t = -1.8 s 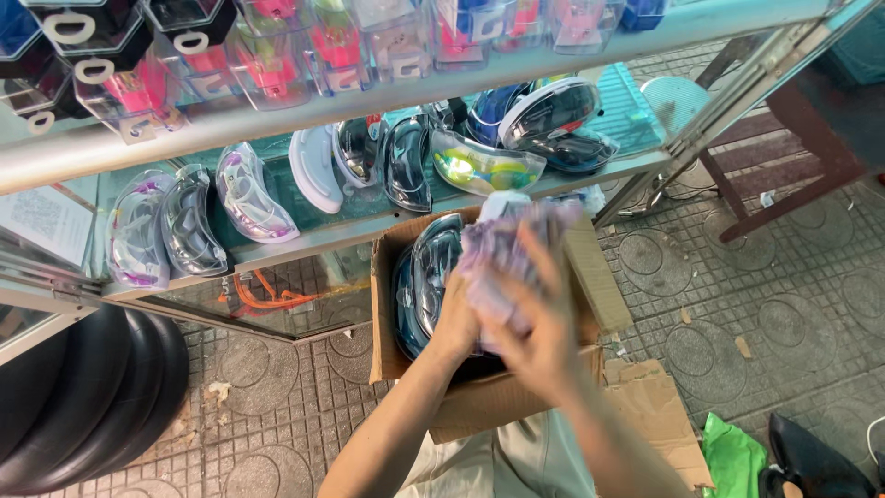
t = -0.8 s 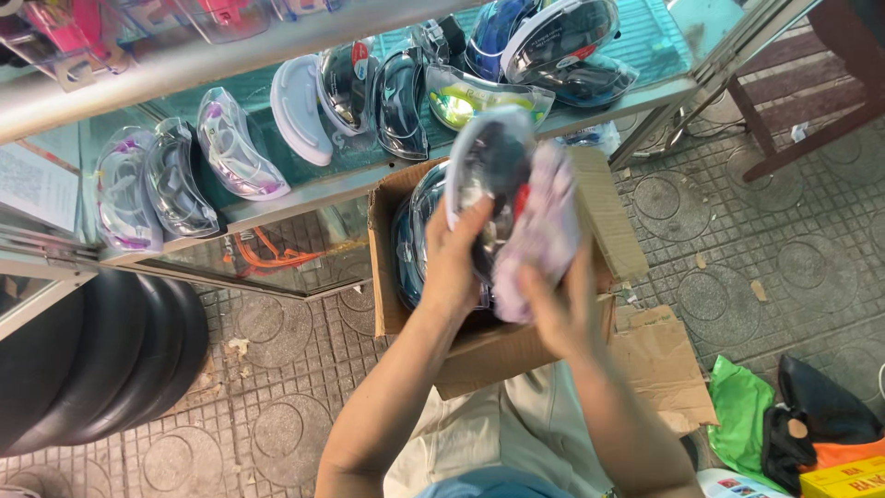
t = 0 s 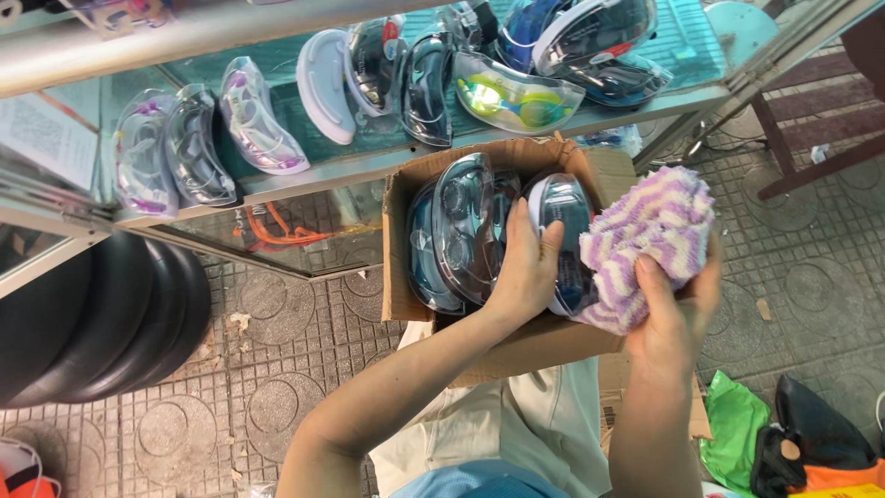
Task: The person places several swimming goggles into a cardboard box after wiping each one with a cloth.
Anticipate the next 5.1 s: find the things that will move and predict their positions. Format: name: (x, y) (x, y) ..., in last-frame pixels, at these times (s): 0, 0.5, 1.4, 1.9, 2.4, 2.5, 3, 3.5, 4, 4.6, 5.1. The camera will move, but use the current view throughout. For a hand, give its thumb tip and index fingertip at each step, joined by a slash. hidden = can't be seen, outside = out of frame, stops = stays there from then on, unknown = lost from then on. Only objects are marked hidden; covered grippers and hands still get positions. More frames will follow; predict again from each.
purple and white striped cloth: (647, 246) (648, 227) (602, 225) (598, 231) (548, 168) (585, 143) (594, 139) (550, 261) (568, 275) (648, 238) (570, 235)
white-rimmed goggle case with red label: (560, 238) (559, 198) stops
white-rimmed goggle case with red label: (373, 64) (373, 64) (397, 56) (385, 109) (520, 240) (542, 215) (548, 227) (504, 197) (504, 205) (516, 225) (531, 219)
left hand: (558, 225)/(525, 193) (435, 158)/(422, 126) (415, 74)/(364, 64) (402, 165)/(363, 125) (524, 287)/(497, 208) (526, 284)/(498, 203) (543, 316)/(503, 227) (493, 269)/(482, 223) (465, 265)/(488, 228) (508, 263)/(463, 212) (465, 200)/(459, 177)
right hand: (645, 263)/(693, 217) (656, 260)/(716, 206) (605, 240)/(638, 188) (598, 251)/(632, 196) (560, 177)/(558, 133) (585, 150)/(579, 108) (634, 133)/(599, 109) (518, 300)/(577, 234) (545, 301)/(581, 272) (668, 248)/(699, 212) (559, 257)/(595, 205)

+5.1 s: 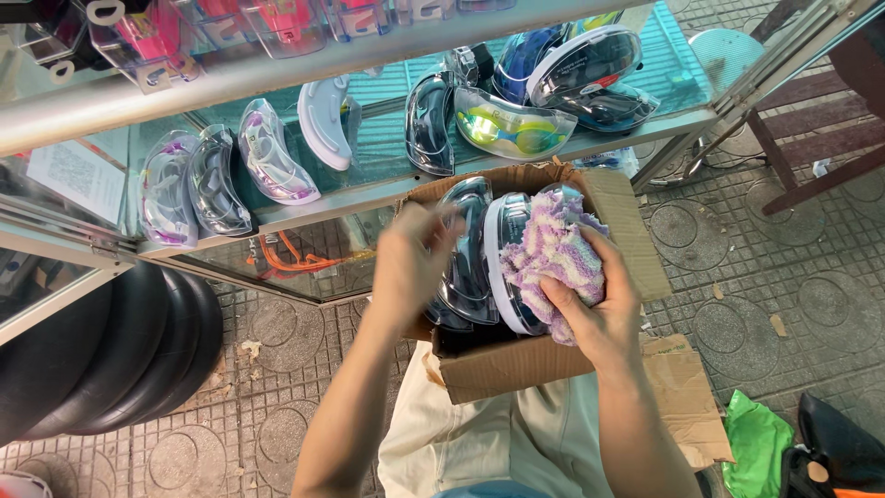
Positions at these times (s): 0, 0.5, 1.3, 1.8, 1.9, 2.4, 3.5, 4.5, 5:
purple and white striped cloth: (557, 257) (557, 243) (552, 249) (528, 222) (551, 203) (550, 213) (517, 265) (514, 283) (599, 288)
clear case with dark goggles: (430, 123) (433, 108) (429, 180) (517, 310) (522, 288) (520, 285) (470, 271) (438, 287) (415, 294)
left hand: (459, 227)/(453, 206) (455, 137)/(406, 142) (404, 213)/(409, 191) (485, 296)/(474, 236) (492, 308)/(478, 245) (492, 309)/(482, 251) (442, 304)/(467, 270) (439, 322)/(419, 265) (415, 306)/(370, 256)
right hand: (547, 279)/(579, 228) (546, 270)/(577, 220) (541, 282)/(580, 226) (512, 241)/(532, 182) (543, 219)/(557, 169) (539, 224)/(554, 174) (491, 292)/(512, 236) (513, 279)/(534, 236) (611, 271)/(625, 237)

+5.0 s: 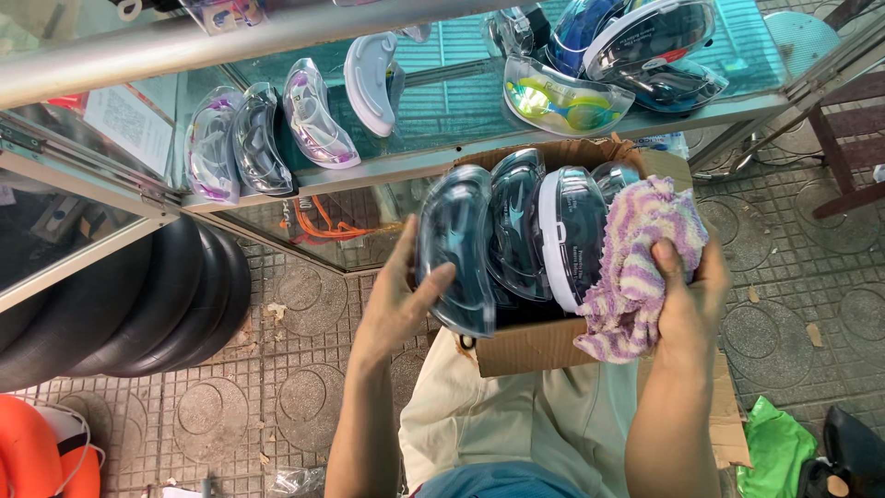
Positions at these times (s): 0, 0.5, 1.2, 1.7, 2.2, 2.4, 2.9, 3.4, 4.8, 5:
purple and white striped cloth: (640, 263) (648, 269) (648, 200) (651, 204) (655, 213) (663, 220) (655, 240) (662, 212) (544, 267) (627, 231)
clear case with dark goggles: (455, 250) (485, 233) (485, 211) stops
clear case with yellow-green goggles: (566, 101) (566, 101) (566, 87) (562, 88) (548, 51) (571, 88) (578, 231) (580, 279) (499, 197) (560, 279)
left hand: (451, 265)/(406, 215) (473, 273)/(433, 208) (533, 102)/(503, 43) (521, 124)/(530, 56) (532, 110)/(488, 60) (553, 170)/(504, 112) (569, 247)/(562, 200) (587, 285)/(573, 213) (535, 287)/(490, 197) (581, 340)/(541, 232)
right hand: (657, 244)/(673, 213) (671, 243)/(681, 216) (664, 187)/(688, 147) (672, 175)/(680, 149) (675, 184)/(687, 153) (690, 195)/(703, 162) (644, 260)/(674, 214) (648, 248)/(673, 175) (529, 304)/(567, 231) (637, 232)/(647, 194)

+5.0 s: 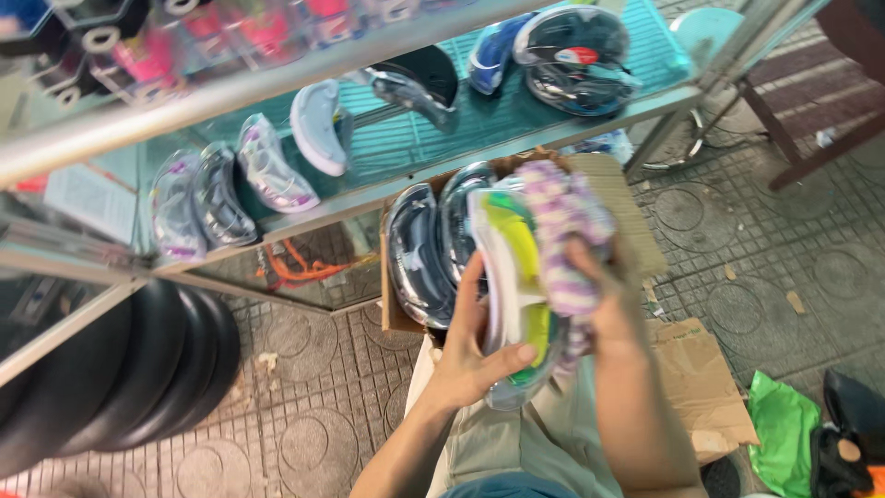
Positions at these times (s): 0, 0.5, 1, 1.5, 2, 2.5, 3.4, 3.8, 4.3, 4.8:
purple and white striped cloth: (564, 242) (622, 265) (623, 261) (583, 244) (549, 218) (548, 218) (563, 226) (556, 237) (550, 243) (567, 284)
clear case with yellow-green goggles: (514, 293) (451, 249) (464, 258) (476, 246) stops
black-rimmed case with dark blue goggles: (411, 84) (411, 84) (411, 84) (411, 84) (458, 61) (446, 68) (405, 112) (391, 108) (336, 141) (342, 285)
left hand: (522, 351)/(484, 252) (454, 265)/(417, 218) (468, 280)/(419, 229) (467, 232)/(440, 187) (470, 100)/(466, 48) (462, 124)/(460, 89) (398, 110)/(395, 113) (433, 152)/(371, 109) (320, 170)/(341, 161) (324, 362)/(342, 304)
right hand: (571, 242)/(579, 205) (658, 244)/(652, 210) (657, 240)/(650, 212) (596, 252)/(607, 206) (558, 221)/(568, 179) (558, 222)/(566, 181) (563, 227)/(573, 182) (557, 236)/(568, 192) (558, 244)/(570, 198) (580, 310)/(592, 237)

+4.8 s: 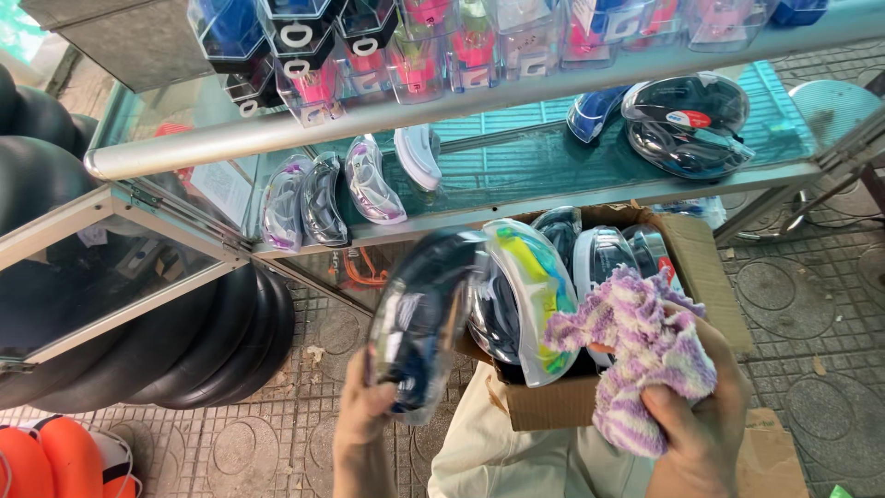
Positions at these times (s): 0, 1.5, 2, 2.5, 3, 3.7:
purple and white striped cloth: (639, 353) (725, 322) (769, 371) (622, 382) (546, 430) (587, 389)
black-rimmed case with dark blue goggles: (423, 321) (686, 420) (678, 407) (565, 374) (476, 330) (273, 201)
left hand: (386, 384)/(404, 328) (629, 478)/(595, 345) outside/(587, 352) (542, 464)/(503, 351) (451, 380)/(460, 321) (269, 219)/(279, 218)
right hand: (652, 383)/(669, 309) (706, 330)/(683, 272) (755, 395)/(737, 275) (608, 419)/(595, 353) (523, 438)/(552, 396) (572, 392)/(599, 355)

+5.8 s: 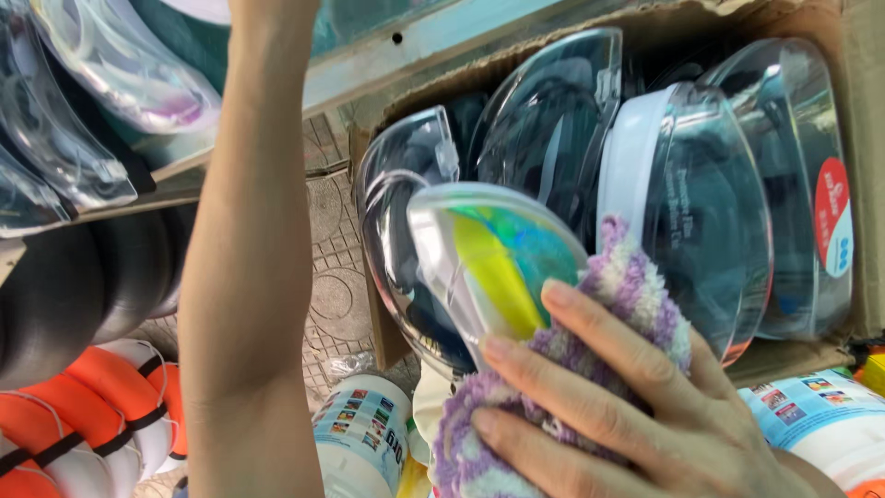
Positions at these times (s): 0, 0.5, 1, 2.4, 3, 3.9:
purple and white striped cloth: (574, 373) (576, 348) (567, 352) outside outside outside
goggle case with white hook and red label: hidden hidden hidden (451, 277) (571, 252) (556, 355)
right hand: (520, 462)/(488, 416) (537, 427)/(484, 410) (543, 446)/(492, 414) outside outside outside

